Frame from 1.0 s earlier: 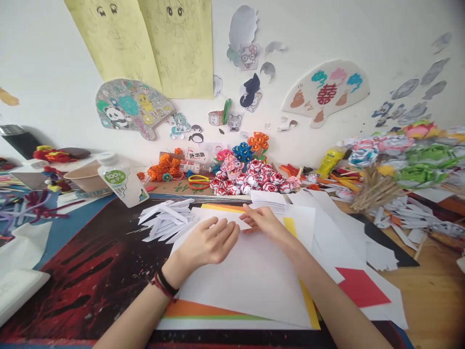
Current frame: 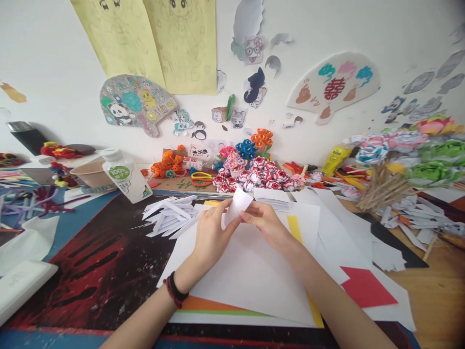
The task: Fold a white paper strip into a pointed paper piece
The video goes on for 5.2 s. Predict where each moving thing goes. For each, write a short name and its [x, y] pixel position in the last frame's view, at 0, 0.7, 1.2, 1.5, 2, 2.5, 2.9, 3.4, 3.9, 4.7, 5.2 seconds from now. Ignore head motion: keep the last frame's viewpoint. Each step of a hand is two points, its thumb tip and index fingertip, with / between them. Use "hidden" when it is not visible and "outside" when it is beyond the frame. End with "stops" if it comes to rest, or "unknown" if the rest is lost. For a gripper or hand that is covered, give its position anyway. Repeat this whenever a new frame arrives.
white paper strip: [238, 207] [242, 214] [239, 225] [240, 226] [240, 227] [238, 229] [237, 230] [241, 237] [244, 240] [247, 236] [248, 232]
left hand: [239, 217]/[235, 202] [243, 219]/[244, 215] [239, 214]/[240, 216] [238, 213]/[238, 215] [237, 213]/[236, 217] [237, 213]/[235, 218] [237, 213]/[234, 219] [236, 211]/[234, 222] [237, 215]/[236, 229] [239, 218]/[234, 229] [243, 220]/[237, 231]
right hand: [241, 213]/[234, 205] [243, 210]/[243, 207] [241, 213]/[242, 213] [240, 215]/[243, 215] [242, 213]/[243, 209] [243, 212]/[240, 211] [243, 212]/[239, 212] [243, 215]/[239, 220] [242, 215]/[243, 222] [245, 211]/[246, 216] [248, 208]/[248, 213]

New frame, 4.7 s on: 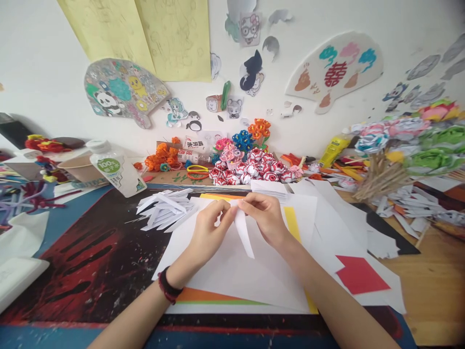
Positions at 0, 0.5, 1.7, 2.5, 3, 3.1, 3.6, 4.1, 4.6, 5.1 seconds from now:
white paper strip: [242, 228] [243, 224] [253, 211] [236, 220] [240, 221] [240, 221] [241, 222] [241, 219] [246, 215] [248, 211]
left hand: [234, 210]/[228, 222] [238, 212]/[232, 223] [248, 231]/[243, 239] [240, 210]/[235, 222] [245, 220]/[234, 235] [244, 219]/[231, 234] [247, 220]/[233, 233] [247, 222]/[234, 233] [248, 224]/[238, 235] [246, 224]/[241, 233]
right hand: [240, 203]/[241, 208] [243, 200]/[244, 205] [256, 189]/[256, 193] [243, 197]/[243, 204] [241, 201]/[242, 205] [240, 203]/[242, 209] [237, 204]/[249, 216] [239, 202]/[253, 215] [244, 200]/[250, 209] [248, 195]/[250, 203]

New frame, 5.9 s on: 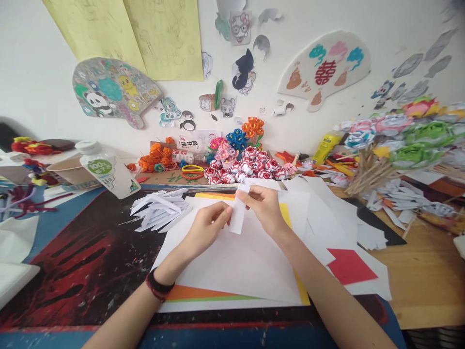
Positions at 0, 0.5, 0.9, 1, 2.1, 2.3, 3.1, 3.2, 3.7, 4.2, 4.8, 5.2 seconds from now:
white paper strip: [239, 208] [237, 209] [245, 215] [249, 215] [246, 201] [252, 195] [243, 201] [247, 199] [239, 203] [236, 200] [233, 198] [228, 201]
left hand: [231, 208]/[230, 224] [232, 210]/[231, 220] [239, 220]/[238, 229] [242, 222]/[241, 232] [233, 221]/[231, 232] [226, 214]/[226, 228] [228, 218]/[228, 229] [228, 221]/[229, 231] [232, 207]/[231, 221] [235, 213]/[233, 209] [233, 214]/[231, 208] [221, 207]/[223, 206]
right hand: [238, 193]/[239, 199] [232, 204]/[231, 204] [251, 185]/[248, 188] [261, 177]/[258, 180] [249, 184]/[249, 184] [254, 180]/[253, 179] [242, 188]/[245, 193] [251, 182]/[251, 184] [238, 191]/[232, 193] [234, 199]/[229, 196] [232, 202]/[229, 199] [233, 202]/[225, 197]

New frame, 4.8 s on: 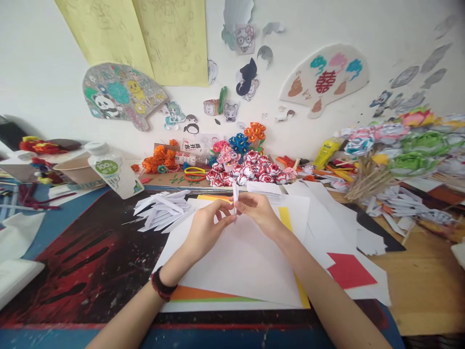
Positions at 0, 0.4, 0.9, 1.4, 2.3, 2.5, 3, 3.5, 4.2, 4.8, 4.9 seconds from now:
white paper strip: [235, 201] [230, 203] [228, 214] [225, 218] [226, 219] [226, 220] [231, 220] [231, 220] [234, 218] stops
left hand: [235, 216]/[234, 210] [224, 209]/[226, 208] [219, 204]/[220, 205] [217, 205]/[220, 203] [221, 201]/[220, 203] [221, 202]/[220, 203] [222, 203]/[224, 207] [220, 202]/[224, 204] [223, 204]/[219, 218] [219, 198]/[217, 215] [220, 198]/[221, 209]
right hand: [235, 204]/[231, 201] [236, 204]/[228, 200] [226, 211]/[221, 204] [222, 212]/[221, 203] [224, 212]/[221, 207] [223, 212]/[220, 208] [226, 208]/[222, 203] [225, 210]/[221, 209] [227, 208]/[222, 204] [230, 207]/[225, 204] [229, 210]/[225, 207]

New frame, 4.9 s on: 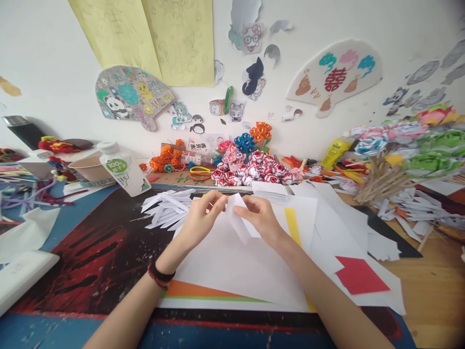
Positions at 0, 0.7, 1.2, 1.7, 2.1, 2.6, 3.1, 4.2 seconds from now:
white paper strip: [241, 217] [243, 189] [243, 187] [232, 187] [226, 189] [228, 191] [230, 194] [234, 187]
left hand: [226, 197]/[226, 209] [230, 199]/[225, 202] [233, 205]/[231, 213] [228, 212]/[237, 207] [227, 214]/[234, 212] [225, 212]/[236, 210] [229, 217]/[238, 214] [230, 206]/[234, 203]
right hand: [234, 209]/[230, 206] [237, 202]/[235, 194] [238, 203]/[238, 208] [238, 201]/[242, 211] [239, 200]/[242, 214] [239, 203]/[243, 215] [243, 197]/[249, 213] [237, 206]/[237, 211]

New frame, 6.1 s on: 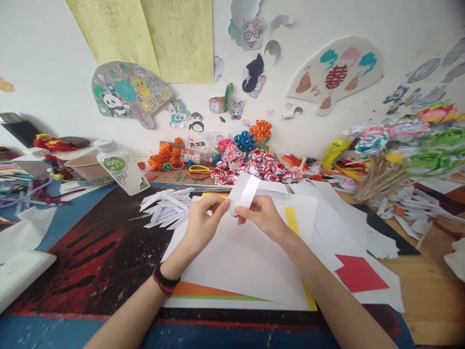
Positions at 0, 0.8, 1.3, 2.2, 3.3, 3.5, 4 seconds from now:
white paper strip: [243, 192] [250, 189] [247, 190] [236, 216] [237, 220] stops
left hand: [230, 201]/[231, 210] [238, 207]/[235, 221] [228, 198]/[227, 208] [228, 203]/[226, 210] [234, 206]/[230, 208] [234, 205]/[230, 210] [234, 206]/[227, 215]
right hand: [237, 209]/[234, 209] [242, 204]/[240, 206] [240, 206]/[237, 207] [233, 209]/[230, 213] [232, 213]/[233, 219] [232, 212]/[233, 219] [233, 213]/[237, 221]

